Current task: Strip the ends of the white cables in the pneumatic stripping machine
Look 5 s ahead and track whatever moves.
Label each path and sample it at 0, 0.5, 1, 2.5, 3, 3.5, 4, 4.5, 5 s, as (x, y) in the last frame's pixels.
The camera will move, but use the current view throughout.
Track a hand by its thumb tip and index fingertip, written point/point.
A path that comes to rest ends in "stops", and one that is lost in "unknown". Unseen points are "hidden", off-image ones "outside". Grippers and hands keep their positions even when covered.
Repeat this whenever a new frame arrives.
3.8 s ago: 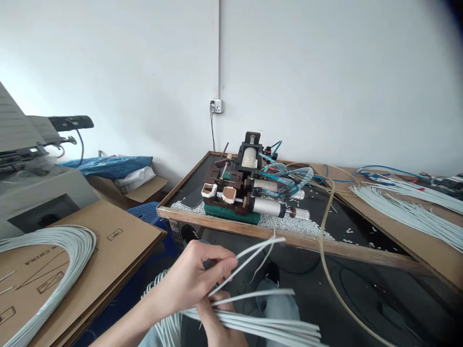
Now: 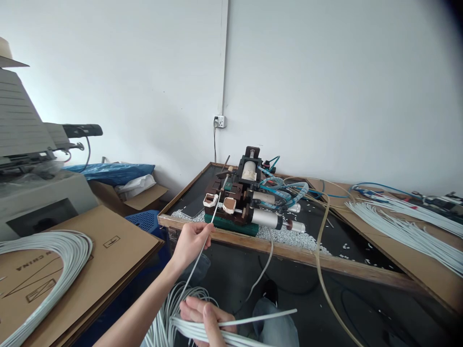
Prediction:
bundle of white cables: hidden hidden hidden (204, 325) (209, 326) (216, 327) (205, 321) (201, 322) (198, 326)
single white cable: hidden hidden hidden hidden hidden hidden (219, 236) (211, 220) (212, 220)
left hand: (214, 222)/(213, 238) (215, 221)/(217, 229) (236, 269)/(244, 273) (213, 219)/(212, 233) (209, 226)/(212, 225) (248, 296)/(240, 322) (221, 238)/(224, 257) (215, 220)/(210, 239) (215, 220)/(211, 238)

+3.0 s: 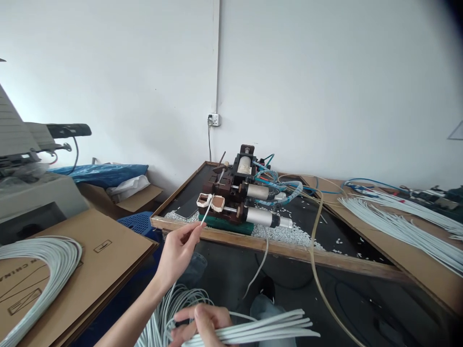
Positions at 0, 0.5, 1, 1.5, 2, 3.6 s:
bundle of white cables: (203, 331) (209, 333) (199, 325) (195, 326) (192, 331) (207, 322)
single white cable: hidden hidden (212, 237) (205, 221) (205, 220) hidden
left hand: (202, 227)/(206, 226) (242, 298)/(234, 325) (214, 239)/(218, 258) (209, 221)/(204, 240) (209, 221)/(205, 239) (233, 277)/(228, 304)

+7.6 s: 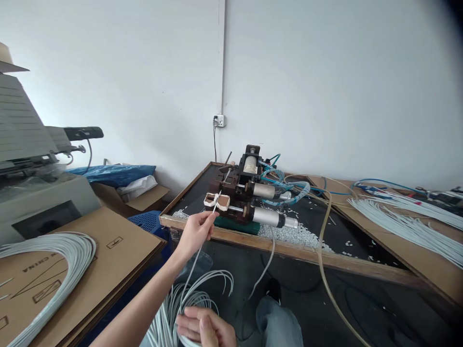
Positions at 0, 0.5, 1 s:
single white cable: (213, 213) (228, 232) hidden
left hand: (218, 213)/(221, 217) (229, 235)/(233, 234) (239, 275)/(226, 300)

